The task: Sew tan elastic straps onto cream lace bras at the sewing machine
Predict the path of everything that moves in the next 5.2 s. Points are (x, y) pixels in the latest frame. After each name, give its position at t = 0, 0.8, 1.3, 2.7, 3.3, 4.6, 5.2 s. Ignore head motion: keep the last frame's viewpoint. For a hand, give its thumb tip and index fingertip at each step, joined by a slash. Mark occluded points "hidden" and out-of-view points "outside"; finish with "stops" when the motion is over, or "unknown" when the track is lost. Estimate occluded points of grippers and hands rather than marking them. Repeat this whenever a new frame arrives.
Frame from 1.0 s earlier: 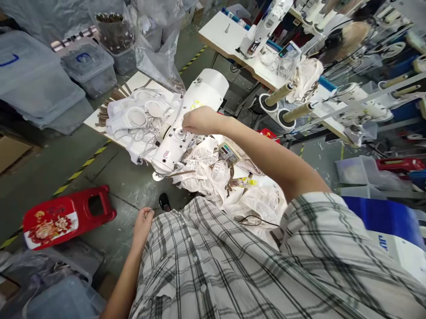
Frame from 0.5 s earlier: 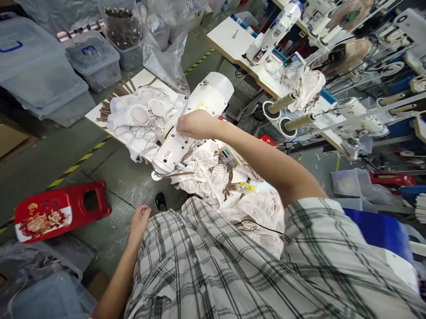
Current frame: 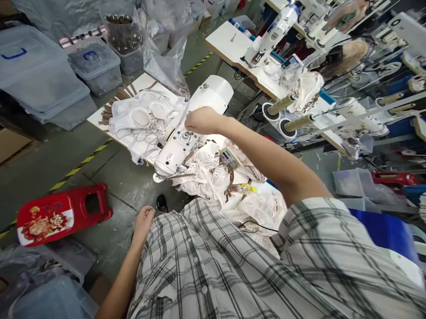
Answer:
left hand: (154, 209)/(151, 211) (156, 209)/(155, 210) (156, 206)/(158, 209) (152, 209)/(154, 211) (150, 208)/(151, 211) (185, 207)/(182, 210) (210, 203)/(205, 206)
right hand: (188, 129)/(192, 134) (188, 134)/(193, 138) (185, 131)/(188, 137) (185, 134)/(190, 138) (188, 132)/(186, 124) (231, 198)/(228, 197) (234, 217)/(230, 216)

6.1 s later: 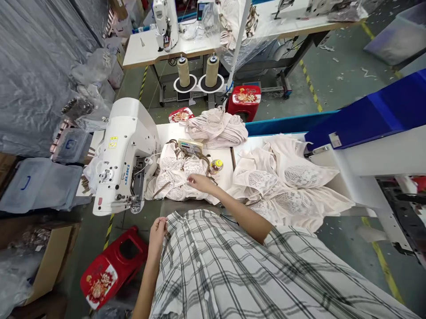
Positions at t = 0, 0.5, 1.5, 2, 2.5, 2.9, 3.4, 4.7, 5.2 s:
small metal bobbin case with bobbin: hidden hidden hidden hidden hidden (298, 212) outside outside outside
left hand: (166, 217)/(167, 220) (157, 218)/(159, 222) unknown
right hand: (188, 182)/(187, 180) (182, 145)/(185, 141) (184, 148)/(185, 143) (187, 209)/(189, 195) (220, 225)/(220, 217) (338, 219)/(331, 213) outside outside outside

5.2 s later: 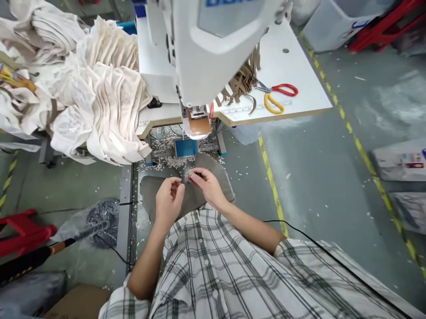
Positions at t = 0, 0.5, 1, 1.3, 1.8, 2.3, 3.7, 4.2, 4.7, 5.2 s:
small metal bobbin case with bobbin: (190, 175) (200, 178) (196, 179) (192, 175) (194, 176) (194, 175) (194, 182) (172, 186) (187, 182) (202, 178)
thread snips on a red cord: hidden (205, 143) (205, 143) (205, 143) (205, 143) (205, 143) hidden (236, 150) (238, 171) (201, 182)
left hand: (182, 185)/(182, 181) (202, 187)/(200, 183) (197, 179)/(195, 176) (187, 175)/(192, 170) (194, 177)/(195, 170) (195, 175)/(192, 172) (194, 181)/(192, 181) (172, 178)/(175, 169) (189, 176)/(187, 160) (204, 184)/(202, 164)
right hand: (191, 173)/(191, 170) (205, 179)/(199, 176) (202, 183)/(194, 180) (198, 179)/(190, 176) (198, 178)/(196, 176) (201, 177)/(199, 177) (196, 173)/(197, 172) (242, 132)/(237, 134) (240, 155)/(237, 158) (207, 174)/(204, 186)

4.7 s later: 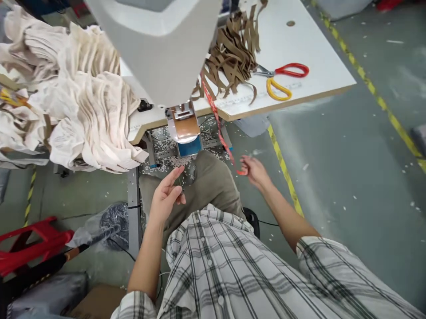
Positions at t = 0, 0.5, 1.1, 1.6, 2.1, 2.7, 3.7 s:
small metal bobbin case with bobbin: (178, 193) (194, 187) hidden hidden (191, 189) stops
thread snips on a red cord: (242, 171) (202, 188) (214, 181) (201, 187) (210, 186) (209, 182) (209, 179)
left hand: (180, 186)/(178, 167) (197, 194)/(194, 171) (191, 196)/(181, 167) (196, 201)/(187, 171) (195, 193)/(189, 186) (194, 191)/(190, 187) (197, 191)/(192, 187)
right hand: (241, 154)/(239, 158) (199, 182)/(199, 195) (206, 182)/(203, 188) (191, 193)/(191, 197) (197, 186)/(198, 192) (197, 184)/(199, 189) (196, 182)/(195, 184)

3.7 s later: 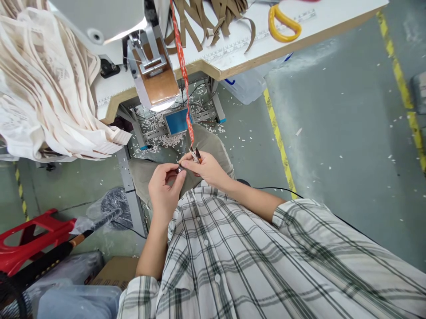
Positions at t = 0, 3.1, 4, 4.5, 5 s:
thread snips on a red cord: (196, 156) hidden (188, 115) stops
cream lace bra with tan strap: hidden hidden (75, 248) (153, 239) (148, 225)
right hand: (181, 161)/(181, 164) (94, 222)/(89, 200) (146, 148)/(137, 141) (152, 225)/(155, 209) (132, 208)/(141, 197)

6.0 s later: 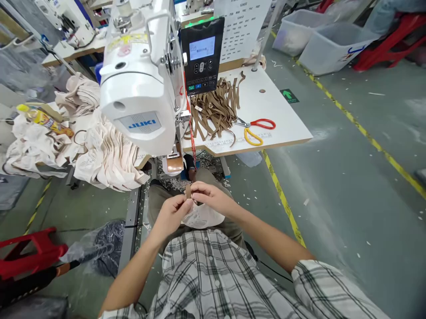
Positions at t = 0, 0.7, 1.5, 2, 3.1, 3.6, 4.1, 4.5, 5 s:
cream lace bra with tan strap: (201, 214) (202, 218) (181, 183) (179, 174) (185, 171) stops
left hand: (193, 200)/(185, 213) (194, 198)/(183, 211) (174, 178)/(176, 178) (164, 169)/(169, 165) (182, 174)/(180, 160) stops

